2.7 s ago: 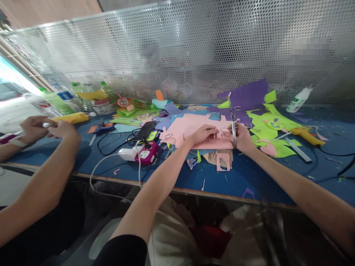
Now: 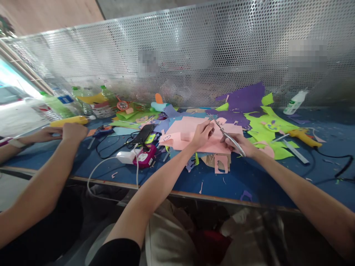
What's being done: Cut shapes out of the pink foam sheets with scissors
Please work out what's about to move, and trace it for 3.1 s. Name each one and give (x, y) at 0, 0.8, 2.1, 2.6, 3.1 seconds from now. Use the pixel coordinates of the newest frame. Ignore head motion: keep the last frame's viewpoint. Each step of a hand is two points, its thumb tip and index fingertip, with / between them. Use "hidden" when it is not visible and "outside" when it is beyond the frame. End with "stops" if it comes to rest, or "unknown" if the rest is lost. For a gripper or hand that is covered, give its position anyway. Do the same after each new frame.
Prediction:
silver metal scissors: (226, 136) (226, 134) (226, 136) (225, 134) (238, 121)
left hand: (214, 122)/(211, 132) (212, 122)/(213, 113) (217, 129)/(215, 131) (211, 121)/(211, 126) (216, 124)/(212, 121)
right hand: (225, 140)/(223, 143) (229, 139)/(224, 147) (234, 142)/(225, 149) (225, 140)/(223, 145) (228, 133)/(230, 129)

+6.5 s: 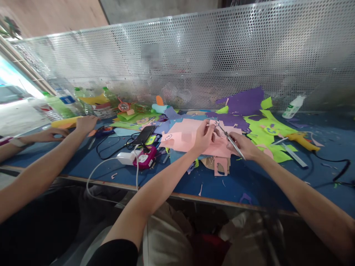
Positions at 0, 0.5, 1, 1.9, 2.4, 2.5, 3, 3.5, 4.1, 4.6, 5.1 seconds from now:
left hand: (216, 123)/(213, 128) (218, 125)/(216, 134) (220, 126)/(217, 134) (219, 126)/(217, 134) (219, 126)/(214, 134) (219, 126)/(214, 133) (214, 121)/(211, 127) (212, 121)/(210, 129) (214, 126)/(209, 133) (215, 126)/(216, 131) (214, 124)/(215, 130)

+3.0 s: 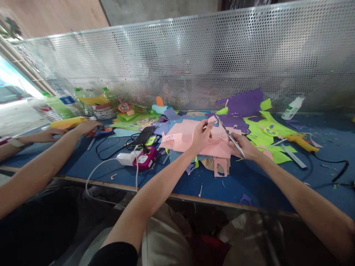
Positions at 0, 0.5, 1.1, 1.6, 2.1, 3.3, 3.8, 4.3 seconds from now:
small pink foam piece with drawn outline: (212, 120) (212, 121) (214, 127) (216, 123) (217, 122) (219, 124) stops
left hand: (214, 122)/(211, 127) (212, 122)/(210, 130) (214, 127)/(209, 134) (215, 126)/(216, 132) (214, 124)/(215, 131) (217, 128)/(217, 133) stops
right hand: (226, 144)/(230, 144) (225, 144)/(234, 147) (225, 144)/(231, 147) (225, 140)/(231, 145) (224, 141)/(231, 145) (226, 144)/(223, 144) stops

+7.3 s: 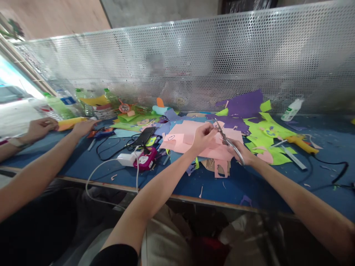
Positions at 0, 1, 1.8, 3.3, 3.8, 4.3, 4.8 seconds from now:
silver metal scissors: (226, 140) (251, 126) (247, 127) (249, 125) (241, 129) (234, 132) (230, 139)
small pink foam piece with drawn outline: (218, 126) (225, 138) (225, 138) (226, 135) (224, 136) (217, 130) (217, 128)
left hand: (219, 128)/(211, 135) (223, 139)/(221, 142) (227, 138)/(223, 141) (229, 137)/(223, 138) (223, 135)/(221, 137) (220, 127)/(217, 134) (220, 127)/(217, 135)
right hand: (226, 147)/(226, 149) (232, 135)/(237, 133) (228, 136)/(233, 133) (231, 133)/(237, 132) (228, 137)/(233, 134) (229, 137)/(229, 141) (226, 144)/(229, 146)

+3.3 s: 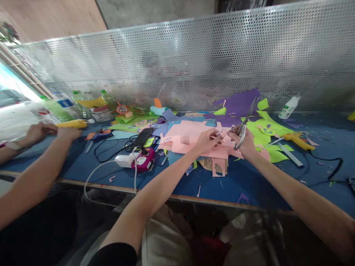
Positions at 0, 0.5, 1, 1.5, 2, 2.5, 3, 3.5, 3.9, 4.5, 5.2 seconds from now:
silver metal scissors: (245, 124) (237, 128) (231, 131) (227, 138) (227, 138) (227, 138) (227, 139) (227, 138) (228, 138) (241, 125) (236, 128)
small pink foam piece with drawn outline: (222, 134) (221, 135) (214, 129) (214, 127) (214, 128) (214, 128) (214, 129) (214, 128) (214, 128) (222, 135) (222, 139)
left hand: (225, 136)/(220, 137) (220, 134)/(218, 137) (217, 127)/(214, 134) (216, 126)/(214, 134) (219, 128)/(214, 136) (220, 128)/(213, 137) (219, 129)/(214, 137) (220, 128)/(214, 137) (218, 127)/(213, 136) (224, 137)/(217, 143) (225, 142)/(217, 147)
right hand: (228, 132)/(234, 131) (225, 136)/(230, 133) (226, 137)/(226, 140) (223, 144)/(226, 145) (223, 143)/(226, 146) (226, 144)/(228, 146) (225, 144)/(227, 147) (224, 144)/(224, 146) (224, 144)/(228, 146) (227, 136)/(232, 134) (226, 144)/(229, 139)

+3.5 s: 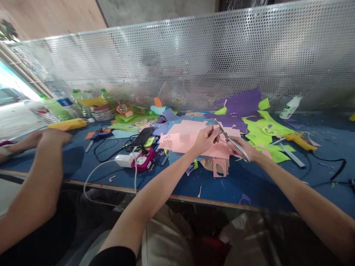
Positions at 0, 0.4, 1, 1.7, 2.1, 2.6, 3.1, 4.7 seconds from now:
silver metal scissors: (229, 138) (229, 138) (243, 125) (237, 128) (240, 127) (235, 132) (228, 138) (229, 138)
small pink foam piece with drawn outline: (216, 128) (215, 128) (223, 135) (223, 139) (221, 135) (212, 124) (214, 127) (215, 129)
left hand: (221, 128)/(215, 137) (219, 127)/(214, 136) (226, 137)/(218, 143) (227, 142)/(218, 147) (223, 137)/(215, 144) (216, 125)/(213, 131) (219, 127)/(214, 135) (221, 130)/(213, 137)
right hand: (225, 144)/(225, 146) (226, 144)/(229, 146) (228, 136)/(233, 134) (227, 144)/(230, 139) (229, 141)/(233, 137) (229, 135)/(232, 138) (225, 145)/(227, 147) (225, 144)/(229, 147)

